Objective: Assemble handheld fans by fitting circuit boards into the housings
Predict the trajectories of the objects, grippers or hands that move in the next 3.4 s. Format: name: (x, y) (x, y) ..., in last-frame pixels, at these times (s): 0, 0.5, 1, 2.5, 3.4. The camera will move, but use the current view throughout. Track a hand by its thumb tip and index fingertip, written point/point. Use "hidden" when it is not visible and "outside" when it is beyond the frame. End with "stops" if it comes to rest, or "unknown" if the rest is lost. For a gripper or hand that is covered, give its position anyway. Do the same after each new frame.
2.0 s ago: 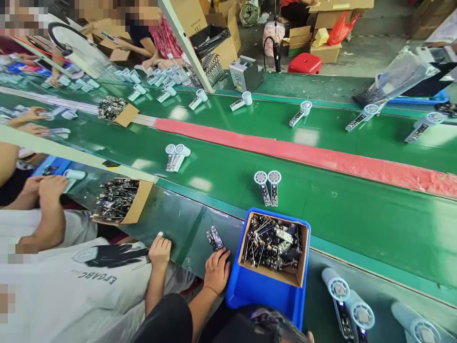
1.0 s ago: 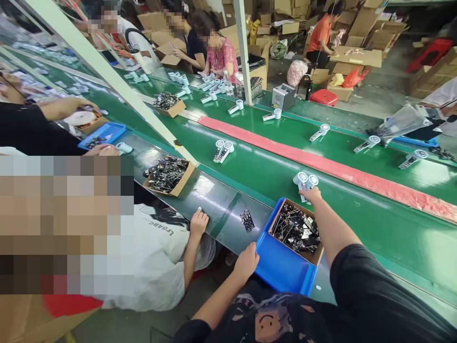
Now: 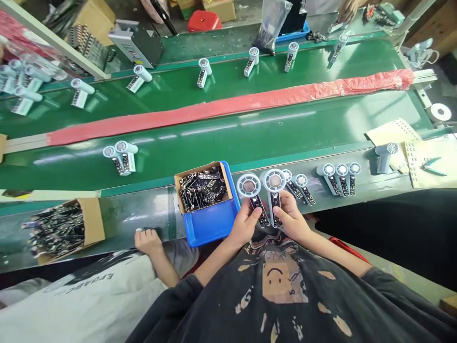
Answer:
light blue handheld fan: (253, 195) (269, 185) (271, 181) (282, 192) (285, 192)
light blue handheld fan: (275, 191) (292, 174) (293, 170) (306, 181) (308, 182)
left hand: (259, 207)/(261, 199) (281, 199)/(278, 190) (284, 196)/(281, 185) (297, 209)/(292, 197) (301, 211)/(295, 199)
right hand: (273, 209)/(273, 193) (294, 192)/(293, 178) (297, 187)/(295, 171) (312, 200)/(309, 183) (313, 203)/(311, 186)

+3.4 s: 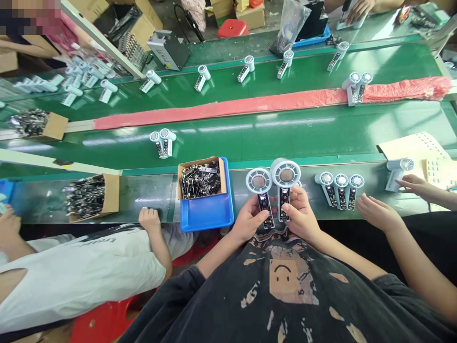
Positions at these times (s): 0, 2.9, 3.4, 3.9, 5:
light blue handheld fan: (261, 191) hidden hidden (179, 210) (263, 128)
light blue handheld fan: (286, 185) hidden hidden hidden (284, 114)
left hand: (270, 211)/(272, 200) (156, 208)/(155, 209) (151, 211)/(152, 209) (177, 234)/(196, 210) (274, 134)/(270, 134)

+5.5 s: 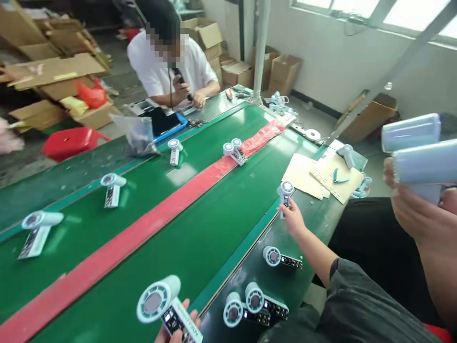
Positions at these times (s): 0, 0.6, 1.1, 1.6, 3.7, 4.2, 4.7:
light blue handheld fan: (166, 307) (188, 283) (171, 272) (150, 299) hidden hidden hidden
light blue handheld fan: (286, 196) (302, 190) (290, 203) (290, 203) hidden hidden hidden
light blue handheld fan: outside outside outside outside outside (121, 296) (126, 302)
light blue handheld fan: outside outside outside outside outside (135, 279) (147, 272)
left hand: (176, 325)/(173, 305) (197, 293)/(194, 283) (162, 312)/(170, 285) outside/(145, 320) outside (105, 316)/(103, 325) outside/(81, 333)
right hand: (278, 202)/(279, 197) (296, 196)/(297, 192) (187, 296)/(182, 279) (163, 335)/(148, 309) unknown

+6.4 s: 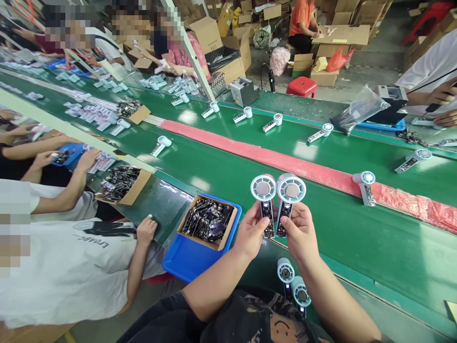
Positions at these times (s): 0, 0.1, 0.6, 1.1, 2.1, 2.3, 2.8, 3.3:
light blue handheld fan: (265, 199) (265, 199) (264, 204) (263, 205) (265, 202) (261, 203) (228, 249) (219, 317)
light blue handheld fan: (289, 199) (289, 199) (290, 203) (289, 204) (291, 201) (287, 202) (261, 251) outside
left hand: (269, 217)/(265, 198) (269, 218)/(265, 199) (269, 225)/(265, 201) (269, 223)/(266, 204) (270, 222)/(267, 201) (267, 223)/(264, 202) (236, 272)/(242, 239) (223, 324)/(223, 309)
right hand: (282, 217)/(289, 204) (282, 217)/(289, 204) (283, 224)/(290, 208) (282, 221)/(289, 207) (282, 221)/(291, 206) (278, 224)/(288, 207) (244, 275)/(266, 253) outside/(252, 338)

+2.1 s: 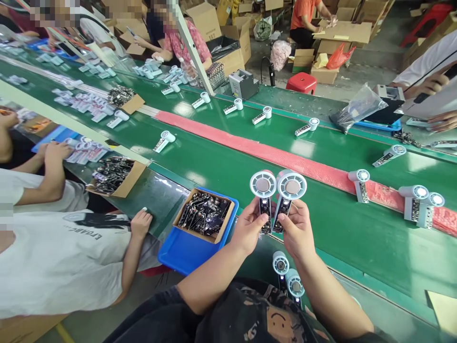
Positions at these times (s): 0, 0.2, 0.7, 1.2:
light blue handheld fan: (264, 195) (261, 196) (235, 231) (221, 297)
light blue handheld fan: (289, 195) (286, 196) (263, 239) (247, 326)
left hand: (268, 215)/(265, 195) (265, 216)/(263, 196) (234, 263)/(240, 231) (219, 313)/(219, 299)
right hand: (280, 214)/(289, 200) (276, 217)/(286, 201) (242, 265)/(264, 245) (238, 337)/(247, 326)

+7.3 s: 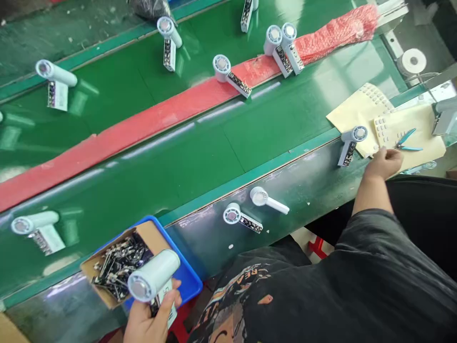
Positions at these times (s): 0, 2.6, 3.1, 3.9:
light blue handheld fan: (154, 283) (180, 258) (154, 262) (112, 295)
left hand: (175, 286)/(170, 282) (186, 256)/(197, 255) (155, 298)/(164, 250) (116, 334)/(127, 275)
right hand: (363, 149)/(354, 150) (303, 153)/(310, 142) (142, 294)/(147, 264) outside/(116, 295)

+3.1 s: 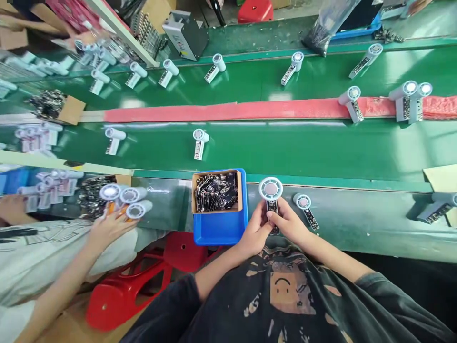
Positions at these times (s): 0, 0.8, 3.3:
light blue handheld fan: (271, 198) (253, 201) hidden
left hand: (275, 219)/(268, 196) (252, 224)/(253, 196) (252, 196)/(253, 191)
right hand: (265, 211)/(262, 197) (240, 223)/(246, 203) unknown

